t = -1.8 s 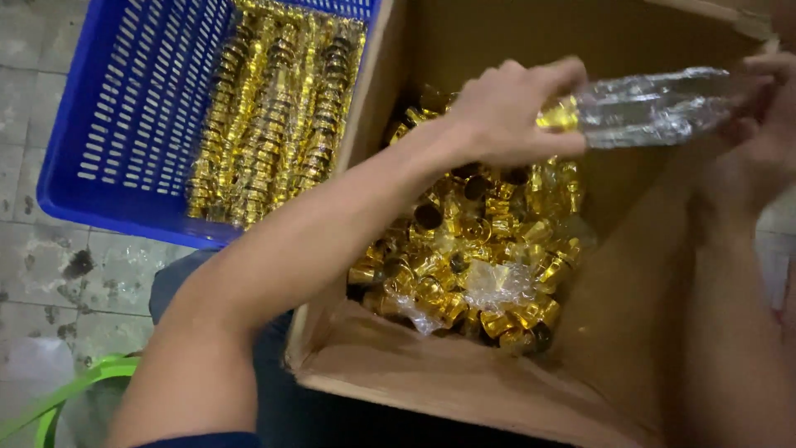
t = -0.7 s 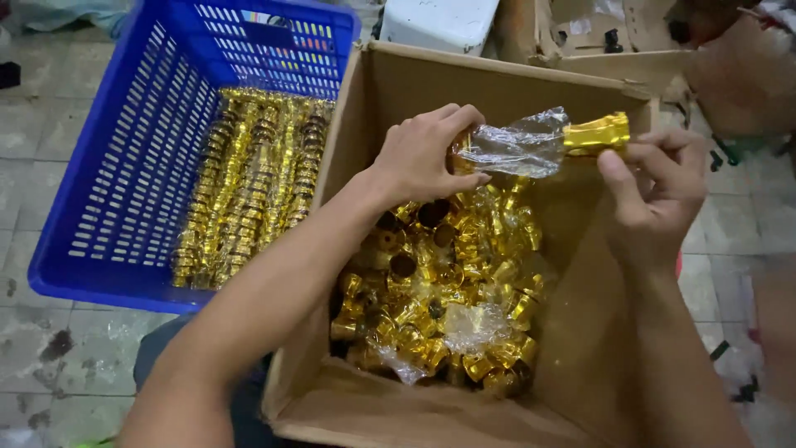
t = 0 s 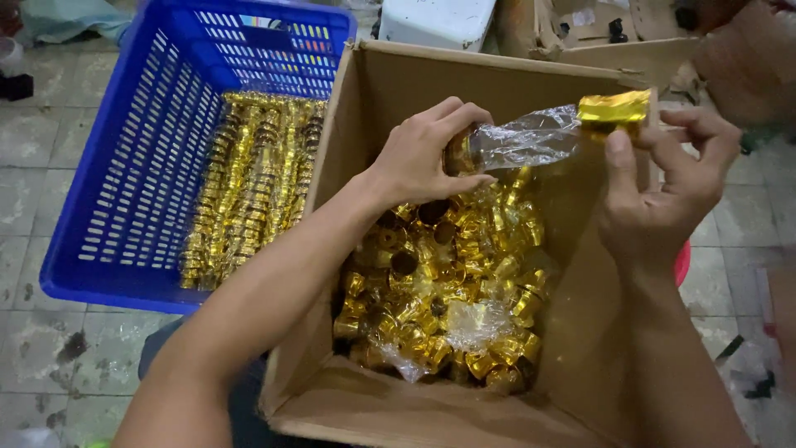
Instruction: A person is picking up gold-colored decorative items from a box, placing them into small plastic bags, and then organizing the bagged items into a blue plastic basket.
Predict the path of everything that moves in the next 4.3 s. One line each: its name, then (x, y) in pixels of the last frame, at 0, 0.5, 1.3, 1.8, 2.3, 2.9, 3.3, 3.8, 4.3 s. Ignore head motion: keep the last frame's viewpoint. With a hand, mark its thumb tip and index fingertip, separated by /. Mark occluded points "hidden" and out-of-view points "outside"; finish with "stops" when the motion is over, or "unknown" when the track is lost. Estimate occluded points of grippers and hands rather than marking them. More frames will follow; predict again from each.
clear plastic sleeve of stacked gold caps: (491, 146) (496, 152) (527, 189) (532, 191) (498, 117) (494, 116) (490, 134) (490, 148) (491, 153)
gold bell-shaped cap: (613, 111) (588, 143) (540, 180) (538, 186) (502, 107) (490, 118) (484, 137) (487, 148) hidden
gold bell-shaped cap: hidden hidden hidden hidden hidden hidden (613, 91) (528, 130) (506, 150)
left hand: (492, 180)/(489, 128) (496, 185)/(493, 131) (510, 236)/(519, 190) (509, 237)/(543, 146) (505, 163)/(497, 107) (469, 167)/(466, 111) (463, 180)/(467, 125) (474, 185)/(481, 133) (484, 200)/(498, 140)
right hand: (622, 134)/(624, 141) (605, 157)/(609, 164) (575, 157)/(554, 166) (574, 152)/(565, 177) (511, 175)/(510, 170) (500, 194)/(502, 185) (617, 105)/(636, 99) (543, 145)/(541, 131) (531, 152)/(529, 161)

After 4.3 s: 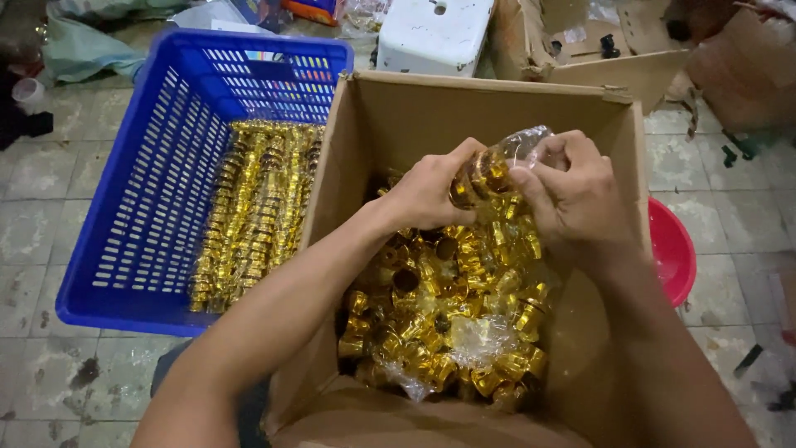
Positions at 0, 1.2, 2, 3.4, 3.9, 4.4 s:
clear plastic sleeve of stacked gold caps: (483, 174) (461, 126) (474, 157) (473, 167) (483, 167) (485, 178)
gold bell-shaped cap: (496, 171) (464, 120) (471, 161) hidden hidden hidden
gold bell-shaped cap: hidden hidden (583, 99) (491, 156) (497, 155) (503, 169)
left hand: (478, 219)/(489, 161) (477, 172)/(460, 101) (478, 195)/(460, 175) (487, 206)/(481, 157) (498, 204)/(494, 155) (490, 221)/(492, 172)
right hand: (520, 172)/(520, 181) (456, 214)/(473, 218) (593, 126)/(603, 159) (485, 163)/(513, 145) (533, 143)/(550, 128) (522, 147)/(529, 148)

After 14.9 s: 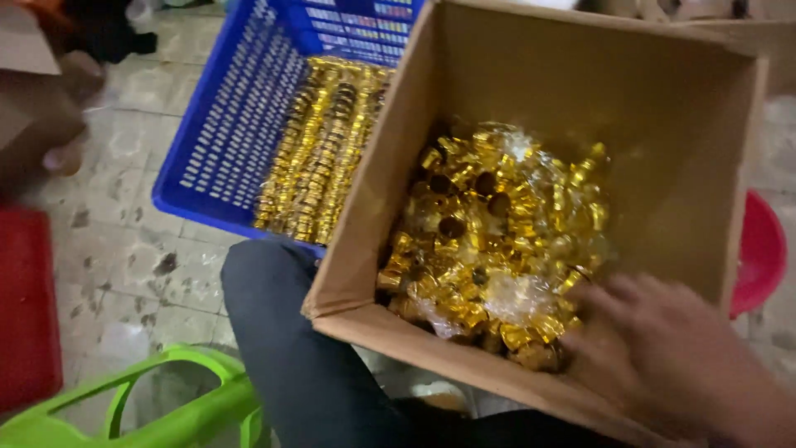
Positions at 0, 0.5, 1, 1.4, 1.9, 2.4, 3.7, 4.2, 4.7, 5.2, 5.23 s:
clear plastic sleeve with gold caps: (512, 144) (512, 144) (534, 168) (531, 108) (534, 97) (525, 85) (602, 80) (587, 99) (541, 43) (543, 49) (546, 50)
gold bell-shaped cap: hidden hidden hidden hidden (555, 95) (529, 83) (556, 55) (567, 86) (703, 49) (653, 48) (651, 48)
right hand: (565, 347)/(566, 300) (573, 249)/(548, 239) (520, 184)/(541, 161) (535, 127)/(557, 83) (536, 125)/(567, 75) (535, 146)/(573, 81) (576, 86)/(598, 80) (570, 105)/(599, 77) (709, 41)/(704, 13) (645, 67)/(714, 26) (640, 67)/(712, 25)

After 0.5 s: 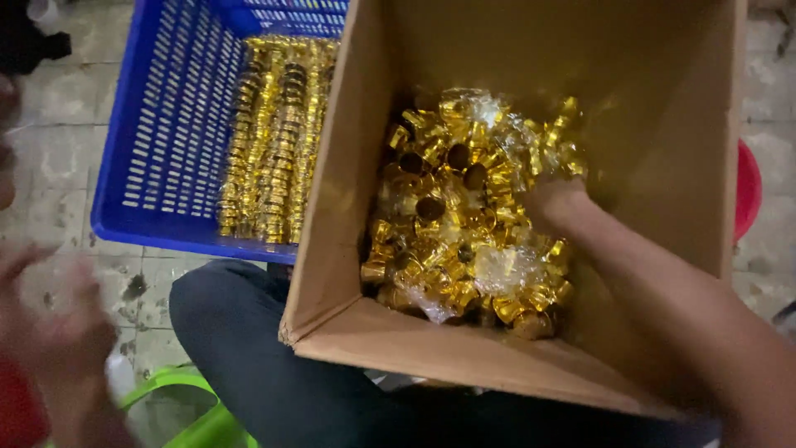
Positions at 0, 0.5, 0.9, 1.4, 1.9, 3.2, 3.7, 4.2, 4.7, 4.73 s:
clear plastic sleeve with gold caps: (483, 112) (506, 139) (496, 77) (498, 65) (487, 55) (571, 38) (555, 59) outside (501, 6) (504, 7)
gold bell-shaped cap: hidden hidden hidden (520, 60) (490, 53) (517, 16) (532, 48) outside outside outside
left hand: (75, 264)/(40, 251) (573, 11)/outside (531, 83)/(519, 56) outside/(501, 19) (503, 12)/(495, 35) (542, 102)/outside (499, 107)/(501, 35) (445, 39)/outside (453, 45)/outside (452, 48)/outside
right hand: (554, 215)/(528, 207) (494, 159)/(512, 129) (502, 97)/(521, 45) (504, 97)/(531, 35) (505, 119)/(537, 39) (542, 47)/(564, 36) (538, 69)/(565, 32) outside (618, 19)/outside (613, 19)/outside

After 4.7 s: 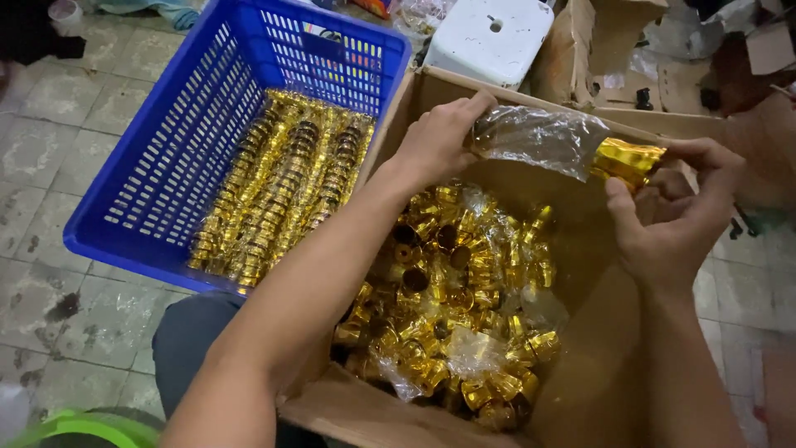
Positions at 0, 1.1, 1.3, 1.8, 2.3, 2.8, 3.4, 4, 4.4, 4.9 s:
clear plastic sleeve with gold caps: (525, 138) (547, 187) (560, 205) (572, 200) (577, 200) (563, 130) (535, 155) (531, 176) (528, 188) (532, 194)
gold bell-shaped cap: (627, 163) (567, 180) (566, 203) (558, 208) (559, 208) (551, 132) (510, 154) (513, 179) (510, 189) (515, 196)
gold bell-shaped cap: hidden hidden hidden hidden hidden hidden (645, 181) (574, 176) (575, 175) (570, 189)
left hand: (479, 157)/(491, 113) (527, 233)/(533, 193) (519, 243)/(536, 204) (538, 248)/(549, 204) (532, 238)/(551, 210) (532, 166)/(541, 112) (499, 189)/(498, 133) (510, 219)/(509, 161) (512, 232)/(504, 182) (510, 234)/(512, 189)
right hand: (617, 175)/(678, 156) (595, 172)/(593, 184) (614, 168)/(596, 171) (641, 160)/(623, 153) (684, 195)/(667, 174) (433, 305)/(423, 290) (655, 196)/(660, 193) (557, 204)/(585, 184) (578, 182)/(590, 187) (568, 194)/(589, 212)

